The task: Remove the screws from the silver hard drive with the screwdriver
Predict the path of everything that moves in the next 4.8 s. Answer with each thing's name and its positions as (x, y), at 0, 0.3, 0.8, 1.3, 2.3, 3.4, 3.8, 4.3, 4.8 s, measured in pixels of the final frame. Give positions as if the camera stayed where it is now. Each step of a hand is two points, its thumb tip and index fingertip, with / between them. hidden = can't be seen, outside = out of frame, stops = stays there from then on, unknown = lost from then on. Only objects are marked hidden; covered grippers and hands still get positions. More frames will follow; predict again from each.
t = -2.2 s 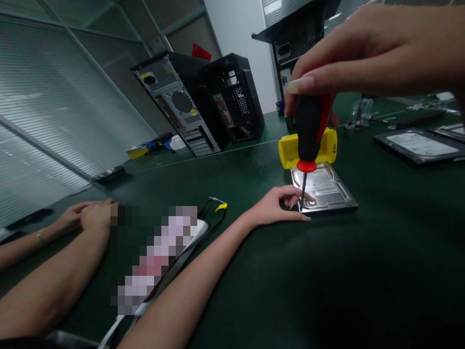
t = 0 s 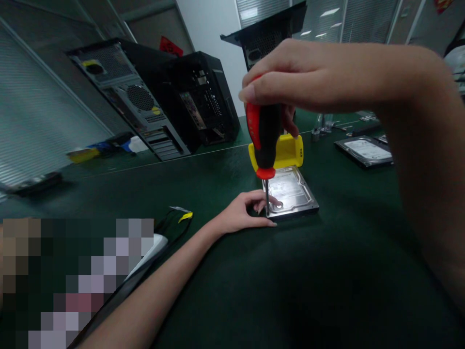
red and black screwdriver: (266, 171) (266, 173) (257, 177) (249, 178) (262, 172) (260, 171) (259, 174) (254, 174) (247, 179)
right hand: (242, 99)/(260, 126) (250, 107)/(249, 120) (227, 111)/(257, 132) (235, 117)/(245, 125) (245, 111)/(272, 118) (239, 110)/(264, 120) (236, 98)/(275, 121) (233, 129)/(255, 128) (242, 140)/(226, 114)

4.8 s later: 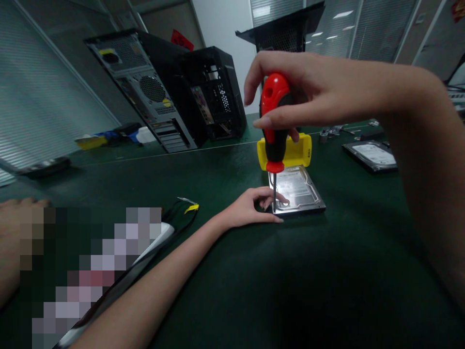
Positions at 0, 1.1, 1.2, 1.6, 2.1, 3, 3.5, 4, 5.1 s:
red and black screwdriver: hidden (451, 49) (456, 45) (400, 188) (385, 205) (392, 204) stops
left hand: (281, 222)/(286, 201) (277, 220)/(283, 203) (276, 214)/(283, 203) (273, 213)/(281, 203) (269, 178)/(273, 175) (265, 166)/(265, 159) (263, 168)/(264, 159) (263, 167)/(263, 162) (261, 166)/(261, 165)

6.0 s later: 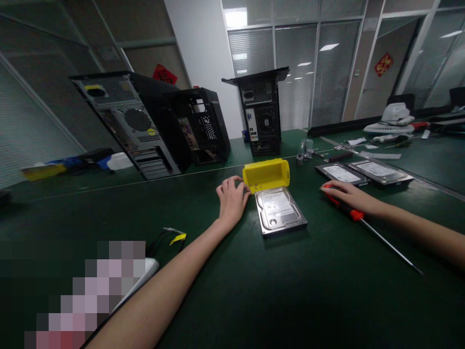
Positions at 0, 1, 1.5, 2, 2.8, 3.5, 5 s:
left hand: (249, 192)/(248, 190) (255, 222)/(259, 217) (255, 217)/(257, 216) (255, 217)/(260, 213) (307, 217)/(309, 217) (305, 228)/(313, 220) (310, 224)/(310, 218)

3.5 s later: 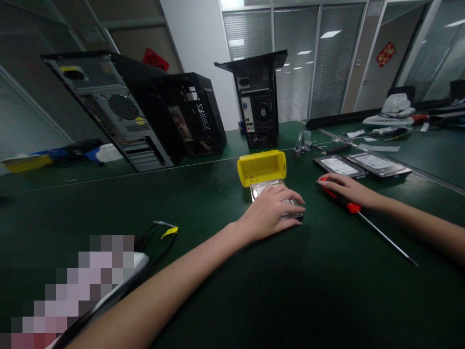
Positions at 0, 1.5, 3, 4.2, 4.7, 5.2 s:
red and black screwdriver: (352, 207) (352, 207) (352, 207) (296, 170) (293, 174) (290, 177)
right hand: (323, 184)/(318, 182) (324, 184)/(317, 183) (328, 184)/(322, 182) (302, 116)/(297, 129) (298, 121)/(294, 133) (299, 127)/(291, 134)

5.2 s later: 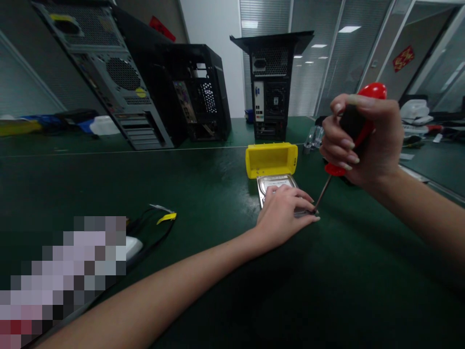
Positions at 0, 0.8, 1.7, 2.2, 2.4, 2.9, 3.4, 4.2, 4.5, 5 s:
red and black screwdriver: (336, 168) (339, 167) (345, 163) (338, 161) (339, 159) (334, 142) (353, 145) (344, 149) (351, 150) (349, 156)
right hand: (359, 104)/(342, 114) (368, 97)/(349, 117) (389, 75)/(350, 112) (356, 81)/(324, 113) (350, 103)/(310, 110) (339, 109)/(312, 113) (357, 120)/(328, 114) (347, 123)/(320, 116) (347, 119)/(325, 125) (349, 107)/(321, 119)

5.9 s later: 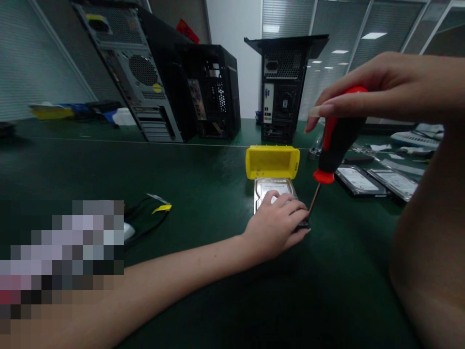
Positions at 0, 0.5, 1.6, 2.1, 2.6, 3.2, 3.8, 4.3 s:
right hand: (329, 119)/(304, 124) (331, 101)/(339, 134) (331, 117)/(319, 126) unknown

